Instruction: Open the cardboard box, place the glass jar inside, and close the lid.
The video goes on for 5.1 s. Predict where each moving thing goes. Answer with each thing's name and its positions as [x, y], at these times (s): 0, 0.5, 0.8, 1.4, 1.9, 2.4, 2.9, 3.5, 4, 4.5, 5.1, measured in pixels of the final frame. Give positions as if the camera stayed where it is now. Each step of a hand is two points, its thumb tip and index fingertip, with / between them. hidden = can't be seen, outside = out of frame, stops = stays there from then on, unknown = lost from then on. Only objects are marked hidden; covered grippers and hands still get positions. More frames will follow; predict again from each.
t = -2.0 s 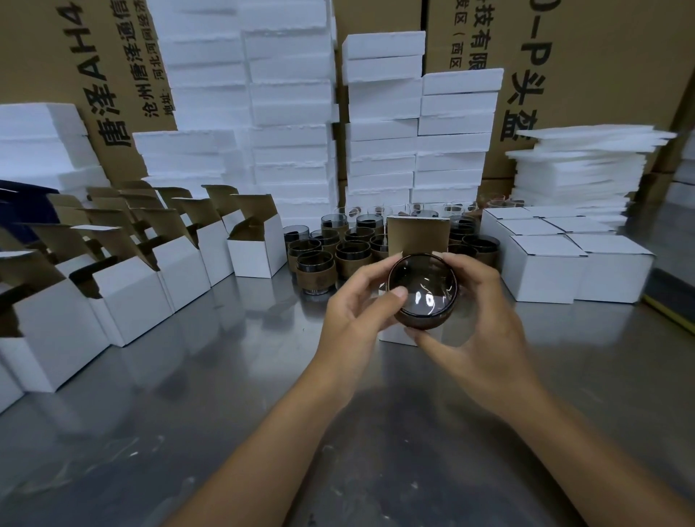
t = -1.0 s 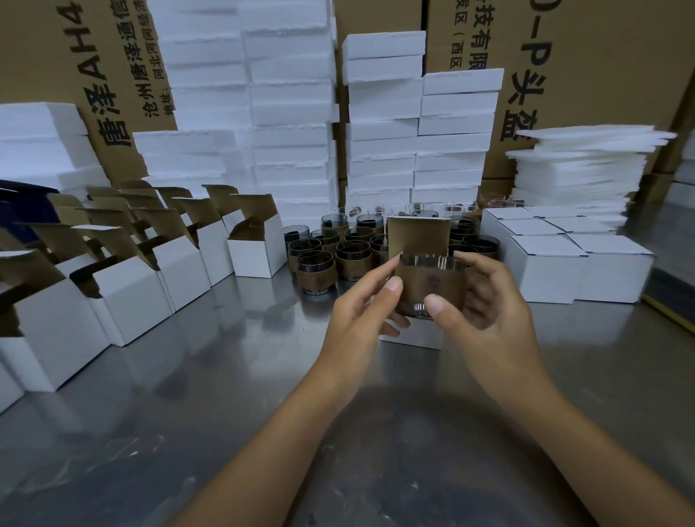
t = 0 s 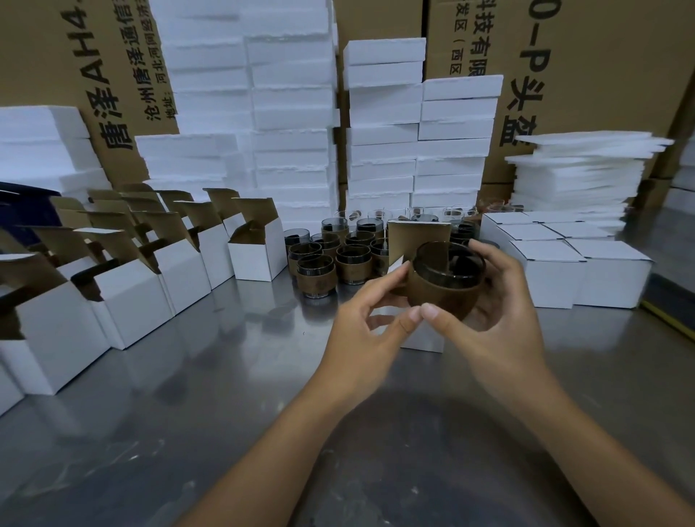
glass jar with brown sleeve: [444, 281] [441, 279] [444, 275] [442, 281] [429, 308] [430, 312] hidden hidden hidden hidden hidden
small white cardboard box: [415, 291] [415, 291] [428, 318] [441, 329] [438, 328] [432, 330] [430, 333] [429, 340] [429, 338] [423, 340] [583, 321]
left hand: [424, 305]/[414, 259] [418, 329]/[416, 290] [417, 317]/[417, 312] [422, 321]/[417, 328] [428, 320]/[418, 324] [402, 291]/[383, 255] [405, 309]/[403, 263] [396, 284]/[413, 291] [404, 311]/[408, 294] [391, 301]/[408, 295] [379, 301]/[404, 306]
right hand: [424, 314]/[463, 243] [415, 314]/[466, 244] [425, 306]/[467, 239] [426, 311]/[444, 301] [441, 304]/[436, 311] [452, 287]/[454, 274] [438, 299]/[451, 266] [425, 300]/[434, 278] [450, 298]/[423, 306] [403, 330]/[414, 312] [577, 314]/[584, 289]

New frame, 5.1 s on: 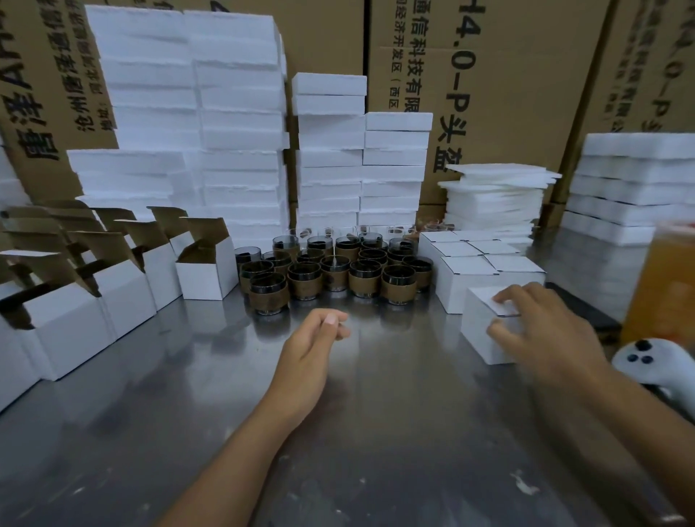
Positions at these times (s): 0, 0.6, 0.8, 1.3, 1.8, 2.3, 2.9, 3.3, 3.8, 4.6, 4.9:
small white cardboard box: [497, 324] [527, 306] [520, 299] [533, 306] stops
glass jar with brown sleeve: [268, 294] [268, 294] [268, 294] [268, 294] [268, 294] [268, 294] [268, 294] [268, 294] [273, 292] [308, 277] [342, 308]
small white cardboard box: [206, 266] [206, 266] [206, 266] [206, 266] [206, 266] [187, 271] [316, 292] [358, 307] [360, 304] [356, 299] [356, 299]
left hand: [329, 315]/[351, 319] [338, 318]/[356, 328] [339, 318]/[356, 329] [311, 314]/[319, 310] [191, 279]/[188, 258] [205, 278]/[202, 277] [328, 289]/[323, 288] [363, 310]/[366, 306] [272, 292]/[260, 274] [316, 273]/[293, 263] [347, 306]/[340, 294]
right hand: [490, 318]/[495, 297] [529, 296]/[527, 280] [504, 293]/[502, 263] [368, 338]/[358, 338] [367, 336]/[362, 335] [367, 335]/[361, 336] [346, 340]/[355, 296] [351, 324]/[374, 278] [351, 329]/[379, 274] [365, 307]/[389, 270] [358, 311]/[363, 284]

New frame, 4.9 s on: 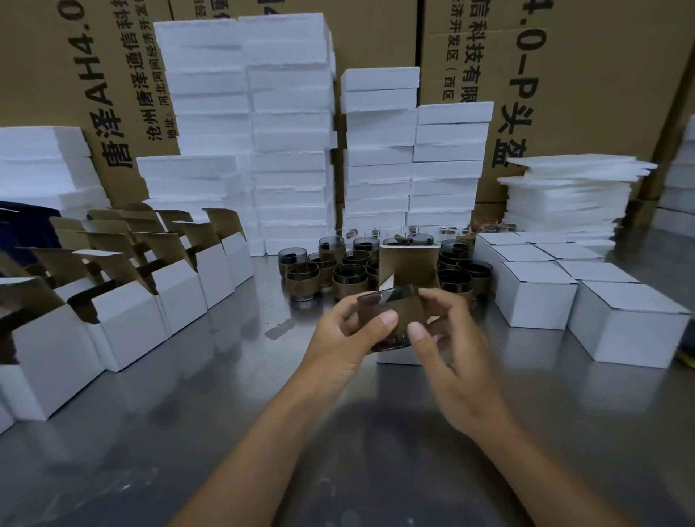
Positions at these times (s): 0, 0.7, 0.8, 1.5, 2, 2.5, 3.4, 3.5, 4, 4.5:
glass jar with brown sleeve: [391, 318] [409, 315] [412, 307] [418, 308] [415, 319] [414, 310] [428, 310] [429, 309] [432, 297] [428, 296]
small white cardboard box: [407, 310] [407, 310] [407, 310] [407, 310] [407, 310] [407, 310] [407, 310] [407, 310] [407, 310] [419, 345]
left hand: [396, 317]/[388, 301] [387, 311]/[392, 297] [384, 307]/[395, 291] [373, 297]/[405, 299] [376, 301]/[405, 299] [389, 316]/[394, 284] [404, 321]/[406, 285] [402, 318]/[405, 283] [388, 324]/[392, 297] [400, 328]/[401, 336]
right hand: [409, 324]/[415, 292] [402, 315]/[414, 291] [425, 298]/[414, 290] [411, 309]/[428, 278] [379, 349]/[428, 282] [384, 342]/[427, 278] [446, 298]/[420, 296] [449, 297]/[421, 296] [417, 312]/[446, 280] [405, 317]/[440, 280]

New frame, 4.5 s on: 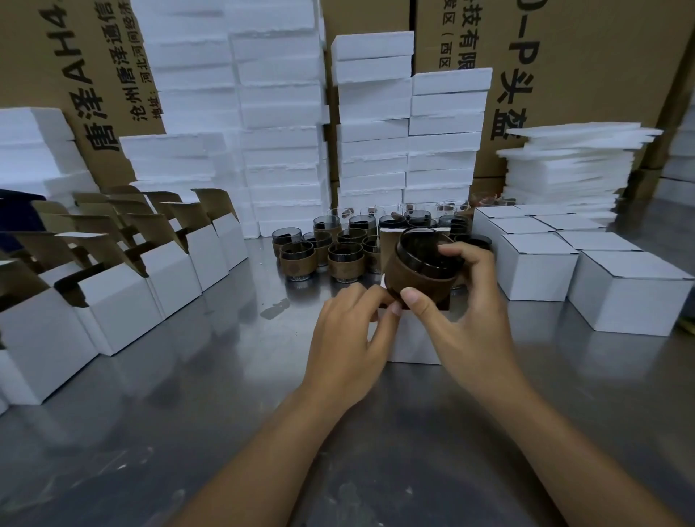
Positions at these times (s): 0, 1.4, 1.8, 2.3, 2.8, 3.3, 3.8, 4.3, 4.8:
glass jar with brown sleeve: [424, 267] [410, 298] [416, 302] [416, 302] hidden hidden hidden hidden hidden
small white cardboard box: [414, 315] [415, 316] [416, 316] [413, 318] [408, 328] [409, 334] [404, 335] [402, 332] [403, 327]
left hand: [396, 301]/[397, 310] [413, 313]/[401, 313] [383, 279]/[383, 255] [387, 293]/[374, 259] [383, 309]/[387, 273] [377, 293]/[399, 285] [395, 286]/[395, 293] [385, 298]/[376, 260] [364, 286]/[370, 268]
right hand: [400, 290]/[436, 250] [412, 300]/[411, 310] [457, 265]/[443, 250] [438, 271]/[421, 268] [419, 291]/[420, 265] [439, 277]/[420, 283] [393, 305]/[398, 295] [420, 296]/[405, 273] [365, 336]/[385, 299]

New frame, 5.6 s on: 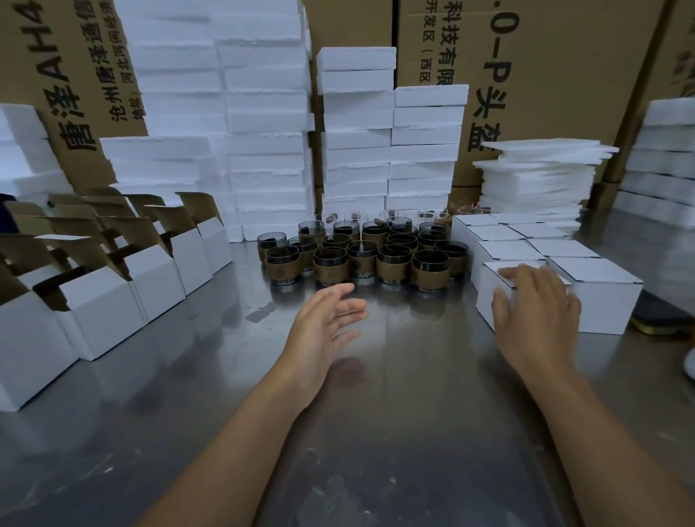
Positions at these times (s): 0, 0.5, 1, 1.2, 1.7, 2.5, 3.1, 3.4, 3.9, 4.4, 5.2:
glass jar with brown sleeve: [331, 266] [331, 266] [331, 266] [331, 266] [331, 266] [331, 266] [331, 266] [331, 266] [330, 266] [324, 283] [380, 294]
small white cardboard box: [30, 342] [30, 342] [30, 342] [30, 342] [27, 333] [338, 288] [403, 297] [397, 297] [400, 294] [401, 290] [396, 282]
left hand: [338, 288]/[356, 284] [346, 290]/[359, 288] [255, 296]/[260, 286] [114, 297]/[97, 273] [9, 343]/outside [352, 296]/[371, 274] [372, 284]/[389, 266] [321, 277]/[334, 263] [328, 280]/[325, 256] [341, 290]/[323, 276] [371, 290]/[369, 271]
right hand: [505, 293]/[508, 277] [432, 321]/[423, 316] [418, 339]/[413, 344] [418, 340]/[412, 344] [421, 344]/[412, 347] [381, 348]/[390, 290] [386, 317]/[422, 265] [394, 313]/[430, 266] [404, 313]/[439, 263] [398, 319]/[435, 263] [378, 321]/[391, 270]

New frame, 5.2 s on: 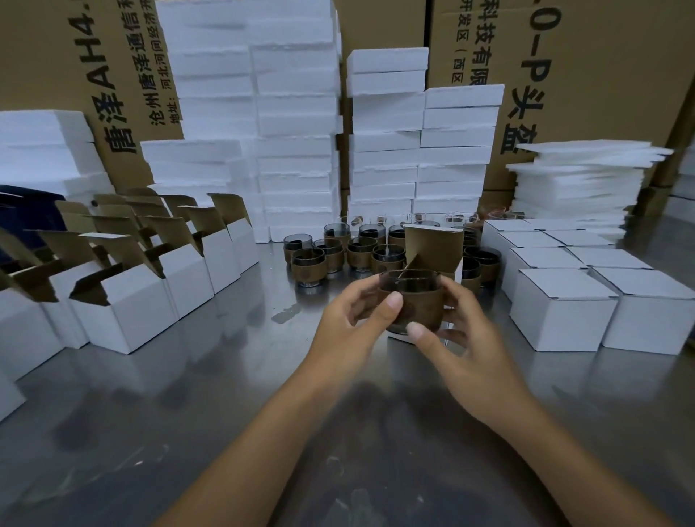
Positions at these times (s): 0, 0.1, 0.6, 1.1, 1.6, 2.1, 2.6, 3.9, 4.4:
glass jar with brown sleeve: [410, 302] [410, 303] [426, 293] [428, 293] [426, 312] [421, 316] [423, 311] [431, 302] [431, 298]
left hand: [402, 297]/[399, 277] [404, 302]/[396, 282] [403, 308]/[402, 276] [402, 301]/[405, 276] [379, 287]/[415, 294] [392, 293]/[418, 288] [396, 307]/[412, 279] [410, 310]/[407, 288] [391, 314]/[409, 276]
right hand: [409, 330]/[423, 277] [409, 330]/[422, 277] [450, 297]/[420, 286] [447, 298]/[426, 281] [403, 340]/[429, 277] [389, 352]/[425, 275] [397, 343]/[427, 274] [448, 299]/[422, 287] [403, 333]/[451, 264]

